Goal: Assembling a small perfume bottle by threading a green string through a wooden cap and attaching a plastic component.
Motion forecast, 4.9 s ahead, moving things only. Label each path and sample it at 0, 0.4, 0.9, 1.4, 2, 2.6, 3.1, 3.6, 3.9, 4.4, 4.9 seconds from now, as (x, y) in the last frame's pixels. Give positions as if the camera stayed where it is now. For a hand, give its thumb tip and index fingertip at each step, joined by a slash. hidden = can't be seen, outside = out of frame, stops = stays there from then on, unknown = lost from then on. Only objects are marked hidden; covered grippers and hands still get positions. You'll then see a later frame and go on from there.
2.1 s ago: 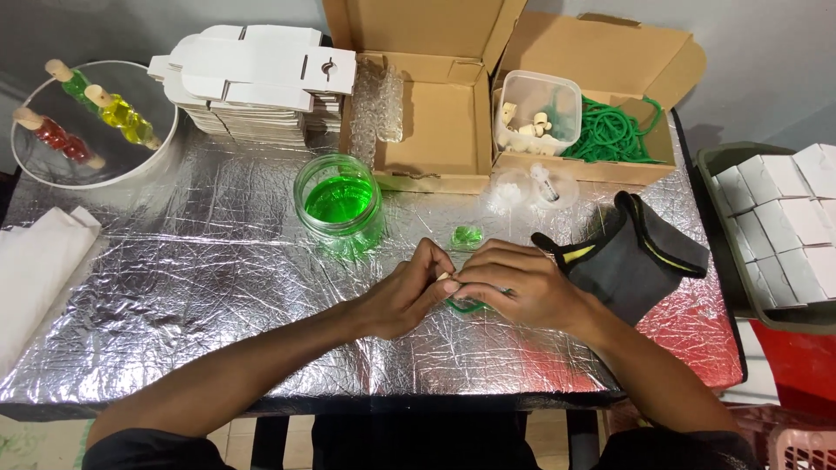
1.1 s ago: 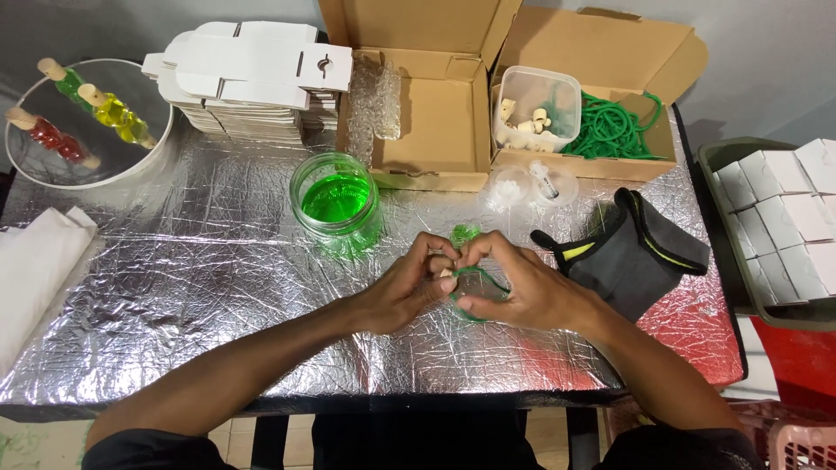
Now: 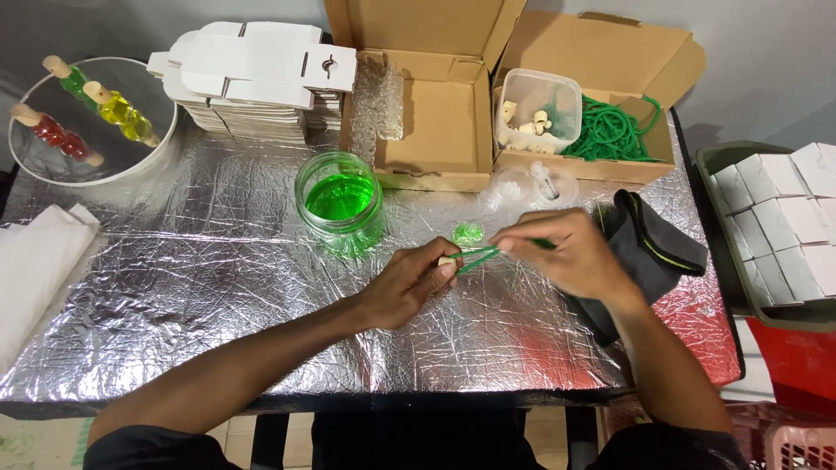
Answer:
green string: (481, 255) (501, 211) (498, 205) (489, 210) (469, 286) (462, 295) (468, 265) (475, 279) (468, 251) (484, 219) (490, 212)
wooden cap: (447, 262) (421, 236) (414, 229) (402, 229) (436, 259) (451, 267) (448, 270) (446, 272) (420, 240) (413, 233) (419, 237)
left hand: (449, 266)/(458, 273) (424, 236)/(438, 238) (415, 231)/(425, 223) (405, 233)/(416, 215) (438, 264)/(454, 258) (453, 272)/(460, 274) (451, 277)/(456, 278) (444, 280)/(454, 271) (418, 244)/(430, 235) (411, 235)/(415, 226) (421, 240)/(421, 231)
right hand: (502, 248)/(492, 247) (574, 185)/(567, 181) (572, 185)/(576, 180) (570, 185)/(567, 190) (515, 256)/(503, 228) (475, 268)/(459, 268) (478, 273)/(460, 259) (461, 298)/(442, 247) (495, 270)/(475, 279) (550, 210)/(538, 203) (556, 194)/(555, 181)

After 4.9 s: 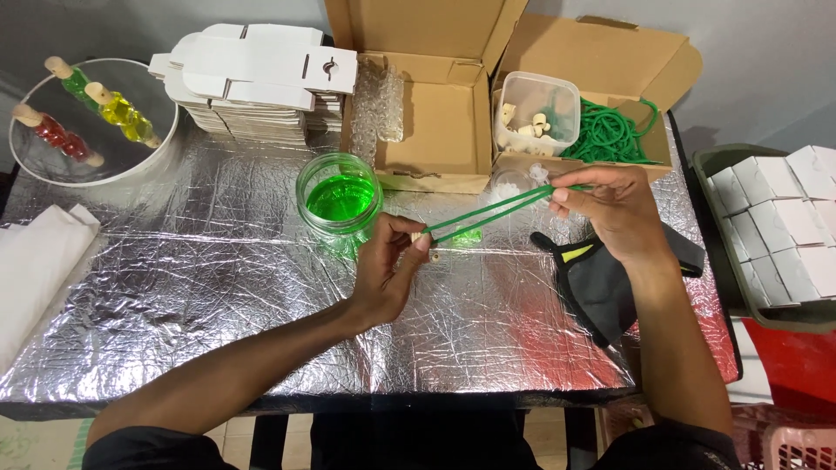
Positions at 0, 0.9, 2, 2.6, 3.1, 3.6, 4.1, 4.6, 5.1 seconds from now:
green string: (490, 213) (509, 218) (519, 210) (519, 210) (517, 224) (469, 265) (469, 250) (507, 222) (509, 213)
wooden cap: (419, 238) (437, 251) hidden hidden hidden (448, 271) (437, 253) hidden hidden
left hand: (422, 240)/(421, 231) (447, 252)/(457, 243) (448, 254)/(467, 235) (450, 257)/(466, 241) (447, 261)/(464, 253) (452, 277)/(457, 248) (438, 255)/(448, 253) (444, 258)/(455, 273) (434, 245)/(454, 247)
right hand: (555, 195)/(553, 182) (596, 172)/(590, 162) (621, 149)/(612, 141) (618, 148)/(610, 140) (600, 167)/(594, 163) (464, 280)/(446, 238) (498, 248)/(489, 244) (565, 185)/(563, 175) (585, 177)/(576, 168)

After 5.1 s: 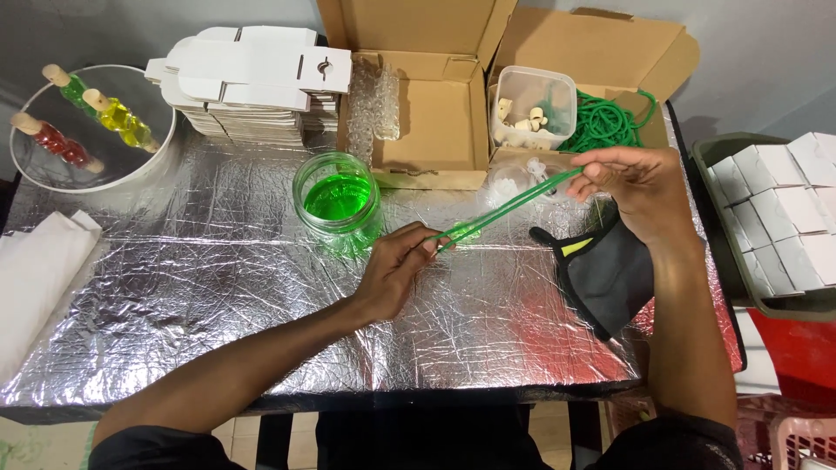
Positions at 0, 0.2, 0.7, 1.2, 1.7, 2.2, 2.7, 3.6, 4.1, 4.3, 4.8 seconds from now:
green string: (507, 208) (506, 214) (484, 282) (479, 309) (476, 317) (470, 261) (465, 258) (521, 223) (517, 213) stops
wooden cap: hidden hidden (438, 257) (446, 274) (454, 293) (447, 272) (447, 263) hidden hidden hidden hidden
left hand: (432, 241)/(452, 244) (433, 244)/(453, 245) (441, 263)/(447, 249) (454, 276)/(455, 254) (454, 283)/(461, 261) (454, 275)/(456, 247) (453, 272)/(452, 242) (453, 264)/(466, 260) (448, 257)/(463, 248) stops
right hand: (581, 170)/(572, 161) (576, 173)/(568, 169) (552, 231)/(547, 209) (467, 274)/(451, 270) (469, 289)/(461, 284) (462, 288)/(459, 257) (469, 267)/(449, 250) (583, 184)/(578, 180) (586, 173)/(590, 169) (587, 171)/(591, 168) (593, 163)/(584, 169)

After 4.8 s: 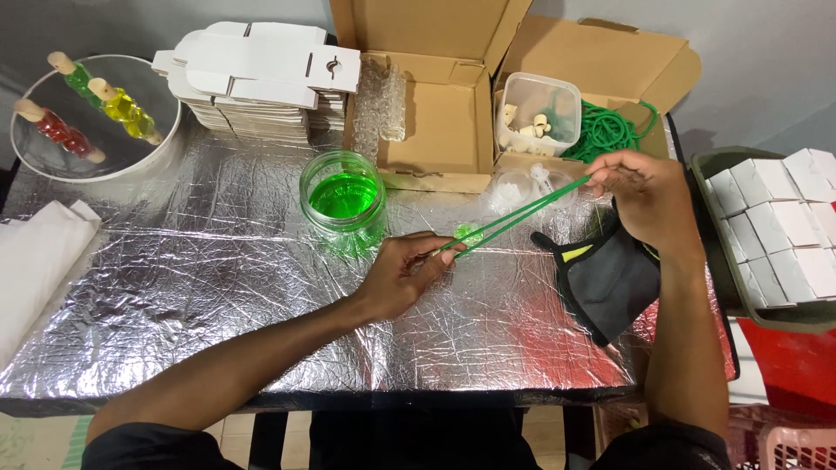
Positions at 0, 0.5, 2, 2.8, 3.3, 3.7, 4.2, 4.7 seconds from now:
green string: (520, 214) (536, 204) (514, 251) (492, 290) (463, 248) (471, 256) (490, 236) (463, 248)
wooden cap: hidden hidden (435, 243) (460, 275) (461, 273) (448, 258) (430, 258) hidden
left hand: (452, 254)/(467, 247) (457, 258)/(471, 246) (431, 246)/(452, 228) (463, 286)/(461, 240) (463, 282)/(459, 237) (456, 267)/(465, 233) (443, 256)/(459, 250) (443, 279)/(444, 257)
right hand: (599, 170)/(590, 176) (628, 148)/(623, 156) (593, 235)/(599, 244) (471, 314)/(457, 269) (471, 288)/(456, 264) (481, 269)/(461, 249) (537, 216)/(527, 212) (501, 248)/(483, 235)

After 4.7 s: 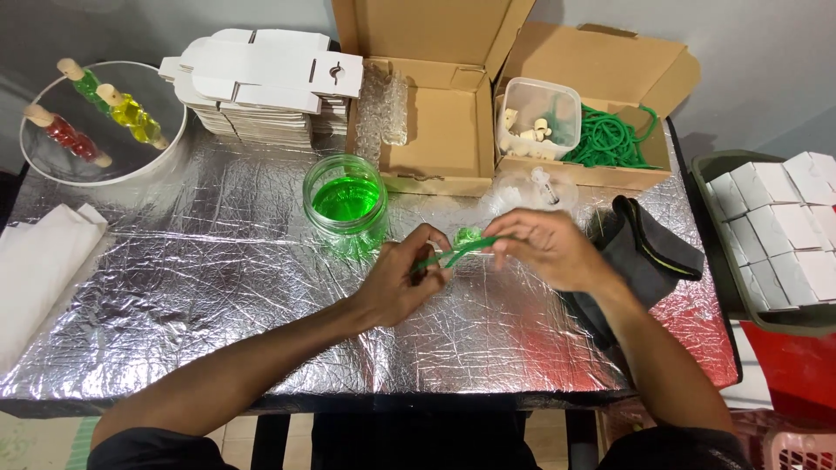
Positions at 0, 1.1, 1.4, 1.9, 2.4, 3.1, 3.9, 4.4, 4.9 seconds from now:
green string: (464, 249) (466, 248) (458, 263) (466, 254) (462, 263) (437, 267) (434, 271) (511, 220) (510, 243)
left hand: (445, 280)/(445, 259) (459, 268)/(448, 254) (459, 278)/(459, 246) (452, 263)/(460, 257) (454, 267)/(465, 260) (455, 263)/(463, 257) (459, 267)/(467, 261) (455, 260)/(465, 255) (446, 250)/(458, 242)
right hand: (502, 249)/(484, 237) (503, 246)/(492, 237) (474, 268)/(463, 257) (481, 262)/(473, 253) (478, 268)/(465, 256) (475, 264)/(460, 252) (487, 264)/(457, 259) (575, 197)/(557, 196) (569, 240)/(554, 230)

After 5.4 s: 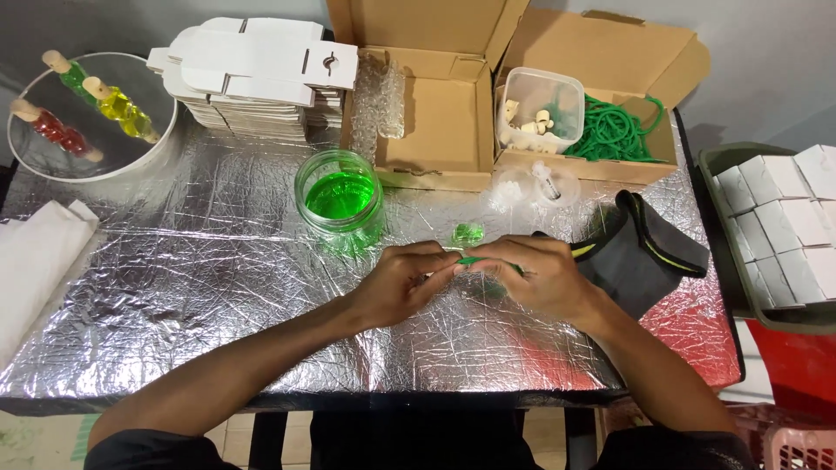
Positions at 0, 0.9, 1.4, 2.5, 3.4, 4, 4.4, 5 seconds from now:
green string: (473, 261) (492, 250) (469, 268) (480, 249) (470, 254) (474, 247) (474, 238) (433, 312)
wooden cap: hidden (448, 265) (433, 246) (442, 250) hidden hidden hidden hidden
left hand: (453, 273)/(471, 259) (460, 276)/(478, 260) (444, 251)/(459, 240) (456, 263)/(474, 248) (445, 262)/(457, 248) (440, 261)/(453, 260) (434, 251)/(434, 258) (455, 284)/(466, 265)
right hand: (476, 261)/(468, 253) (495, 244)/(494, 251) (478, 272)/(473, 279) (501, 248)/(506, 257) (500, 257)/(489, 246) (509, 250)/(501, 238) (511, 231)/(508, 220) (471, 271)/(462, 278)

